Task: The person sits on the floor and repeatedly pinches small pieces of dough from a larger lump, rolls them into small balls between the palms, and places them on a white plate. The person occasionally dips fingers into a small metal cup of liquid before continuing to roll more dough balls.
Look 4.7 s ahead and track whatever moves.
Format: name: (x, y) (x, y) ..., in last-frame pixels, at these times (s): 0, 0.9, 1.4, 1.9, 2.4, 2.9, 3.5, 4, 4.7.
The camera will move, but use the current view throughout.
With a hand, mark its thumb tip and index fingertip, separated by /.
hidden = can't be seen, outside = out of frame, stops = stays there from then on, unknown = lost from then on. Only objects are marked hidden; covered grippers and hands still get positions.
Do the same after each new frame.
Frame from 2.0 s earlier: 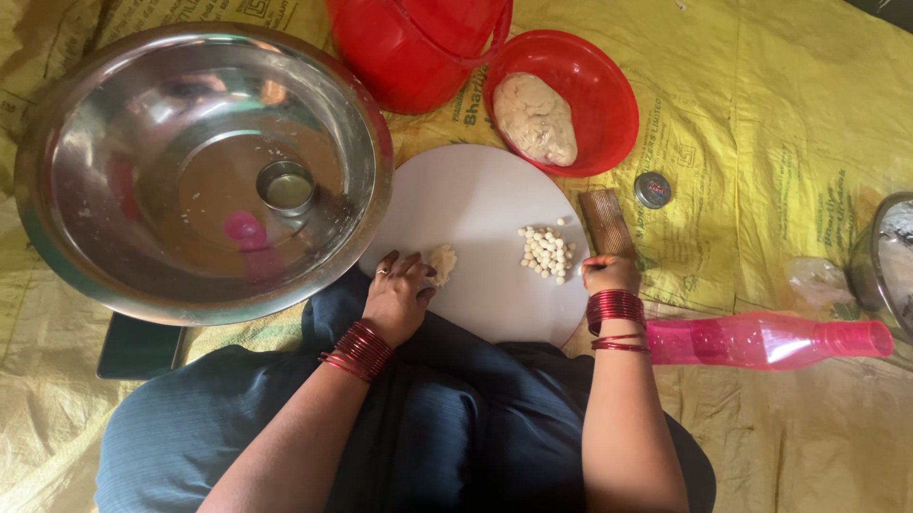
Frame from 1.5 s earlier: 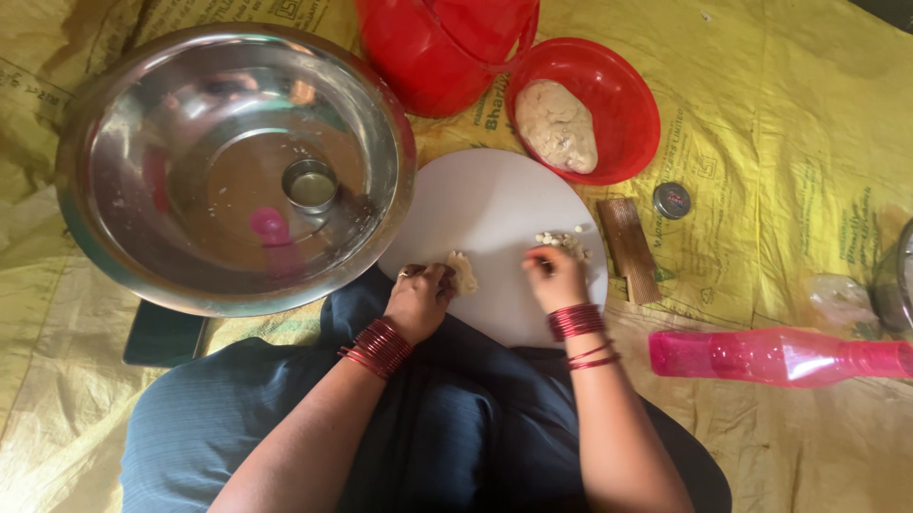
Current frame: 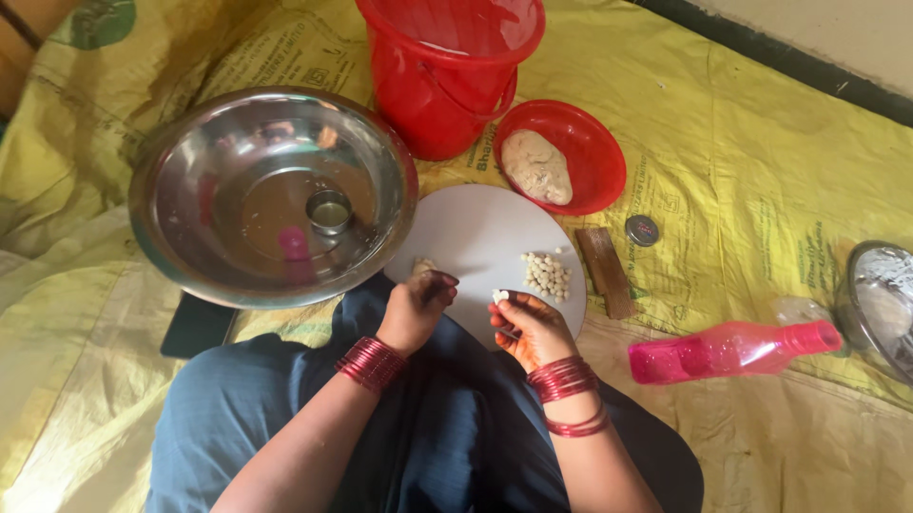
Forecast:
small dough lump: (424, 268) (424, 268) (424, 268) (424, 268) (424, 268) (442, 291) (450, 290) (451, 293) (454, 299)
tiny dough ball: (501, 296) (511, 294) (499, 288) (486, 282) (474, 276) (466, 290) (473, 278) (498, 264) (486, 256)
left hand: (448, 295)/(450, 285) (440, 374)/(439, 370) (383, 243)/(361, 231) (385, 240)/(358, 227) (399, 241)/(375, 227) (446, 296)/(451, 263) (448, 303)/(443, 286) (450, 276)/(457, 267) (478, 265)/(482, 252)
right hand: (507, 301)/(503, 296) (513, 302)/(511, 297) (488, 339)/(457, 308) (467, 353)/(450, 316) (469, 287)/(478, 278) (467, 285)/(464, 294) (472, 278)/(479, 276) (511, 261)/(503, 261) (492, 259)/(492, 259)

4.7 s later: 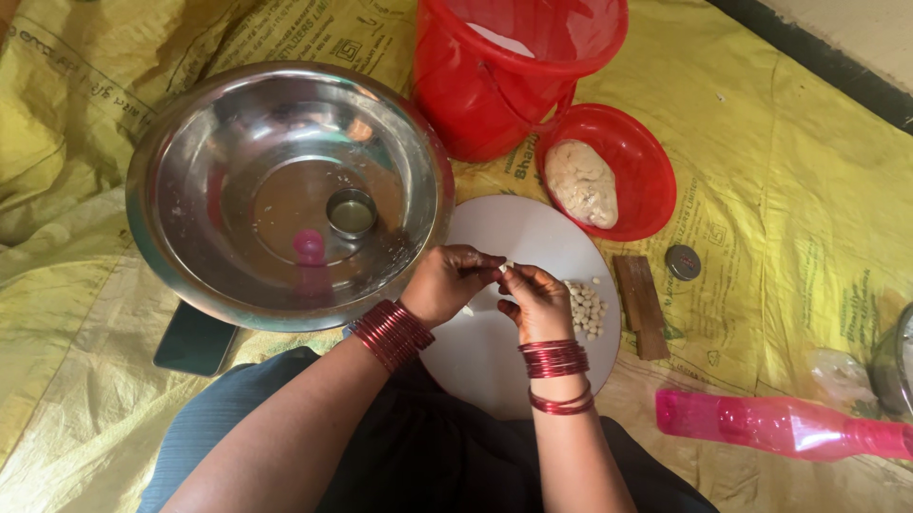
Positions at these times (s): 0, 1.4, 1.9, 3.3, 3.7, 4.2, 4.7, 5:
tiny dough ball: (504, 268) (516, 273) (510, 265) (503, 272) (499, 288) (501, 283) (502, 276) (509, 278)
left hand: (495, 275)/(501, 262) (507, 281)/(516, 274) (506, 271)/(515, 268) (497, 276)/(502, 277) (487, 289)/(488, 290) (489, 281)/(490, 279) (489, 274)/(488, 269) (494, 278)/(497, 269)
right hand: (510, 272)/(509, 272) (517, 283)/(523, 262) (522, 275)/(524, 259) (497, 284)/(519, 251) (495, 292)/(513, 258) (496, 285)/(519, 262) (499, 282)/(521, 264) (507, 281)/(531, 268)

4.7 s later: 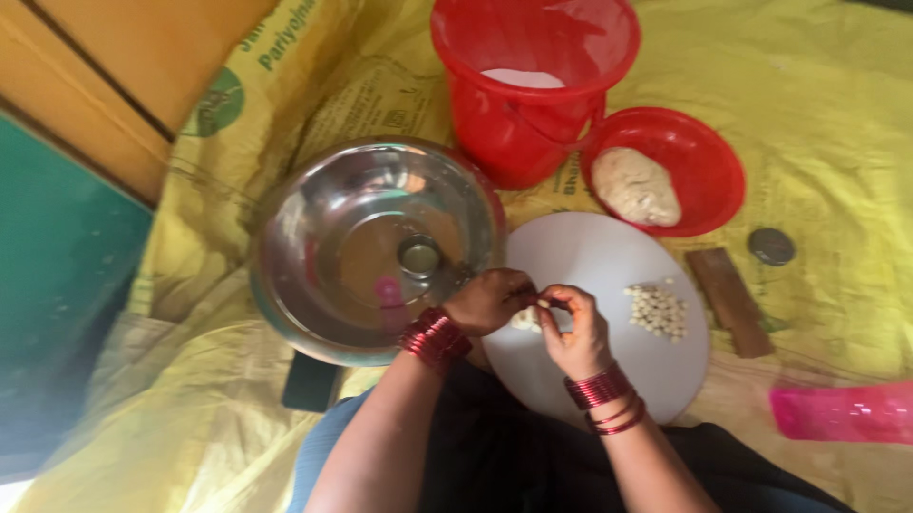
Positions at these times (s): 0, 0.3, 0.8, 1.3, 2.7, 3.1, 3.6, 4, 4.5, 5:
tiny dough ball: hidden hidden hidden hidden hidden (524, 319) (538, 301) (522, 297) (526, 298) (532, 296)
left hand: (531, 301)/(530, 297) (535, 305)/(538, 296) (532, 293)/(531, 283) (527, 283)/(531, 276) (496, 378)/(506, 328) (487, 359)/(499, 337) (531, 302)/(536, 288) (524, 306)/(528, 289) (524, 309)/(522, 288) (526, 307)/(530, 294)
right hand: (541, 308)/(559, 290) (549, 307)/(570, 293) (558, 287)/(555, 286) (600, 325)/(621, 309) (522, 325)/(524, 319) (534, 318)/(530, 309) (550, 301)/(551, 288) (546, 303)/(535, 299) (534, 301)/(536, 290) (537, 300)/(537, 289)

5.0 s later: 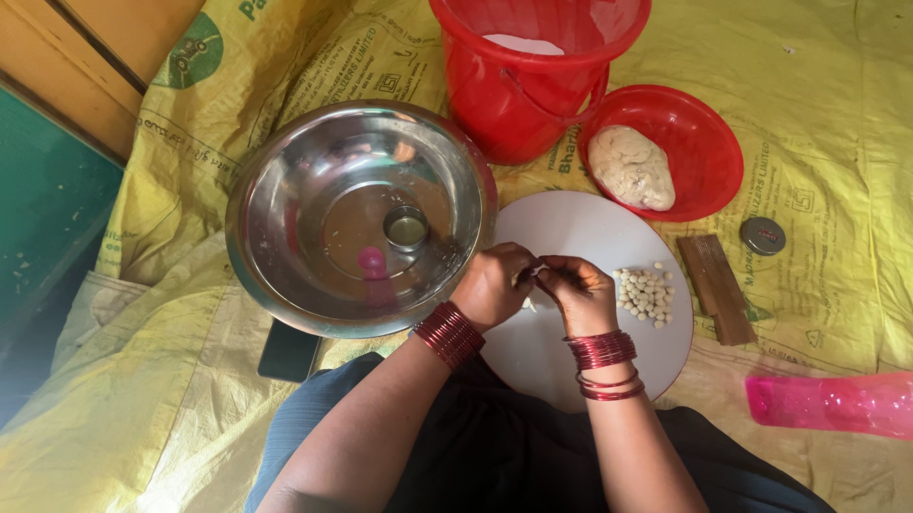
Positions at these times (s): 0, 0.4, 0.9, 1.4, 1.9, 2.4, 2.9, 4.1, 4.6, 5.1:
tiny dough ball: (539, 268) (543, 260) (550, 259) (552, 264) (535, 279) (529, 288) hidden hidden hidden hidden
left hand: (531, 280)/(535, 265) (533, 264)/(538, 253) (542, 267)/(547, 257) (541, 272)/(550, 264) (531, 284)/(537, 287) (522, 289)/(518, 293) (516, 268)/(520, 259) (528, 287)/(528, 272) (533, 268)/(541, 255) (538, 259)/(541, 250)
right hand: (546, 273)/(546, 261) (555, 269)/(554, 257) (559, 270)/(563, 258) (560, 271)/(559, 266) (535, 293)/(542, 256) (528, 294)/(545, 263) (637, 244)/(642, 239) (645, 265)/(648, 264) (553, 271)/(545, 254) (554, 257)/(550, 245)

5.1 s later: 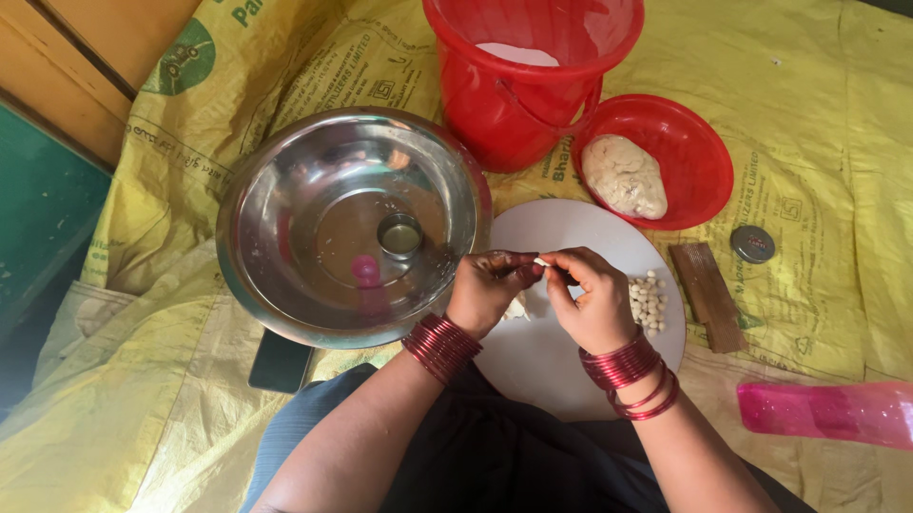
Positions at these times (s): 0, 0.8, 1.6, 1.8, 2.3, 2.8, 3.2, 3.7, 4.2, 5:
left hand: (534, 270)/(537, 261) (538, 271)/(542, 259) (531, 272)/(551, 276) (531, 269)/(541, 277) (533, 275)/(540, 276) (521, 268)/(534, 292) (513, 276)/(515, 289) (517, 285)/(516, 293) (515, 288)/(518, 289) (517, 276)/(517, 278)
right hand: (551, 269)/(547, 256) (559, 274)/(556, 263) (554, 281)/(568, 244) (550, 286)/(563, 240) (540, 289)/(554, 238) (539, 279)/(541, 248) (637, 281)/(627, 270) (639, 281)/(622, 263) (612, 275)/(609, 277) (527, 303)/(540, 300)

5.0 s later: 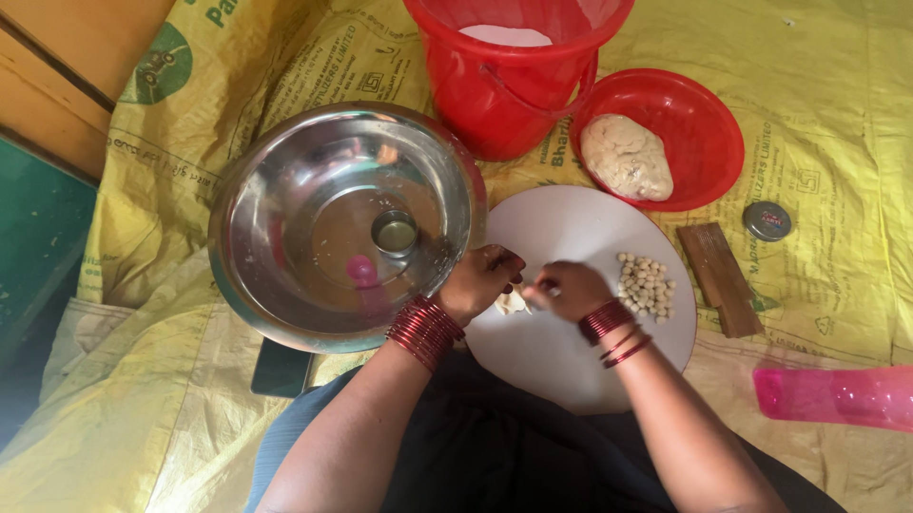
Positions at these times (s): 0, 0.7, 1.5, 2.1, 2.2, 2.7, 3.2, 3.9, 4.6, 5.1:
tiny dough ball: hidden (528, 310) (575, 276) (569, 273) (570, 273) (573, 277) (566, 293) (569, 298) (585, 296) hidden
left hand: (519, 263)/(521, 265) (529, 306)/(530, 297) (568, 285)/(572, 277) (564, 283)/(565, 270) (564, 284)/(565, 275) (567, 288)/(575, 281) (562, 294)/(569, 302) (558, 298)/(563, 302) (564, 305)/(567, 303) (550, 275)/(563, 273)
right hand: (534, 289)/(546, 285) (530, 315)/(525, 313) (585, 284)/(587, 272) (587, 286)/(587, 274) (586, 284)/(585, 272) (586, 289)/(589, 275) (579, 300)/(585, 250) (571, 309)/(581, 259) (582, 297)/(598, 269) (707, 242)/(708, 235)

